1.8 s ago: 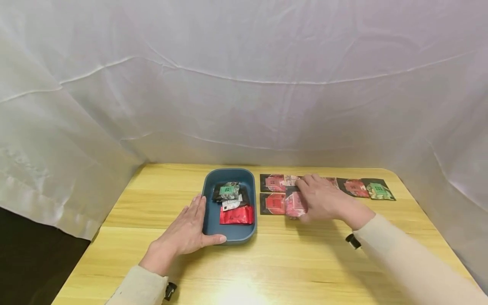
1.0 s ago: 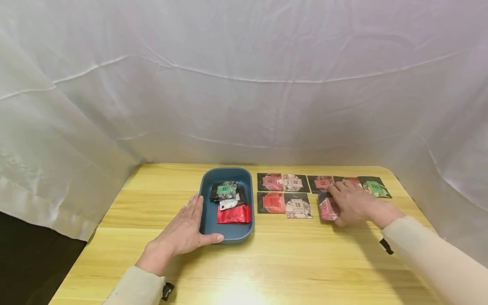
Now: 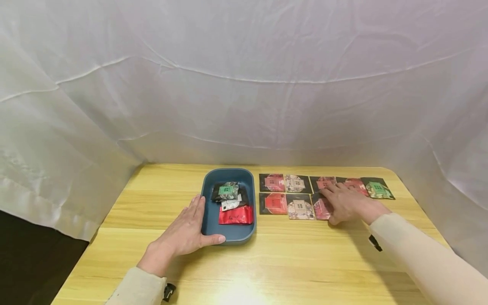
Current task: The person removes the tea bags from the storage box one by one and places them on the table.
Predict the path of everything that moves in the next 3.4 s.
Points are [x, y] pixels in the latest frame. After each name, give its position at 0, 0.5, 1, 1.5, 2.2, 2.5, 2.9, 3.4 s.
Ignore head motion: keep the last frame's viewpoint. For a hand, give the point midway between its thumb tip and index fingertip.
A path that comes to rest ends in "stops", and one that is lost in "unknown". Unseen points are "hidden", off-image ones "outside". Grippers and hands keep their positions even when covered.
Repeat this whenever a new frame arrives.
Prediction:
green and black tea bag: [227, 191] [227, 191] [227, 191] [227, 191] [226, 194] [223, 203] [220, 212] [221, 211]
right hand: [327, 204] [319, 201] [283, 188] [235, 196] [226, 207] [227, 215] [225, 218] [225, 211]

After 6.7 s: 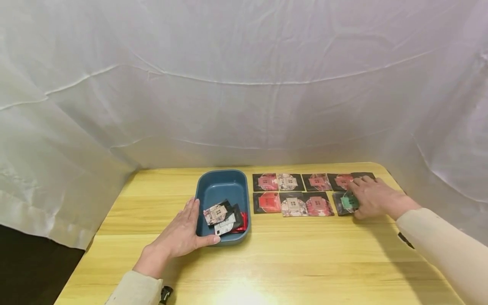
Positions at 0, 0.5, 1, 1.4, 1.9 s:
right hand: [352, 200] [345, 200] [346, 200] [331, 193] [279, 191]

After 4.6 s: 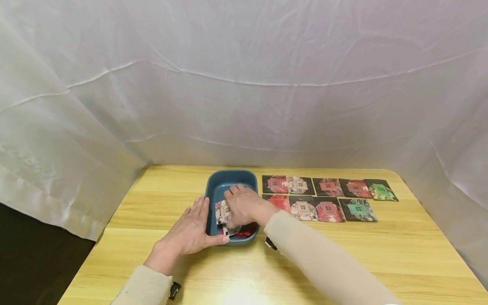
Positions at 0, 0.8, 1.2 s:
pale pink floral tea bag: [224, 212] [238, 203] [259, 202]
right hand: [228, 211] [243, 206] [262, 204]

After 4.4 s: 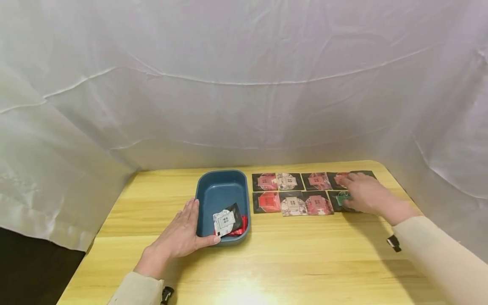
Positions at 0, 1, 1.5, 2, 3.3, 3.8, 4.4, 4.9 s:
white and black tea bag: [226, 220] [225, 221] [223, 222] [223, 222] [233, 203] [265, 200] [271, 229] [265, 231]
right hand: [341, 191] [229, 214] [228, 220] [228, 221] [239, 204] [271, 201] [278, 228] [271, 229]

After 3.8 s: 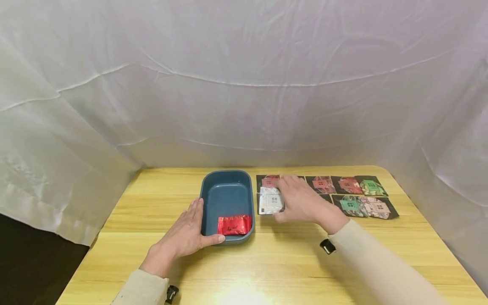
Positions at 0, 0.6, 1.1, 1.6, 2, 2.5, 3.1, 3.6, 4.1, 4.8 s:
white and black tea bag: [271, 200] [277, 228] [272, 230] [271, 229] [270, 233] stops
shiny red tea packet: [234, 225] [234, 225] [234, 225] [234, 225] [234, 225] [234, 225] [230, 225] [229, 225] [227, 195] [263, 199]
right hand: [276, 202] [281, 230] [274, 230] [272, 229] [275, 221] [249, 207] [238, 226] [239, 228] [235, 197] [270, 200]

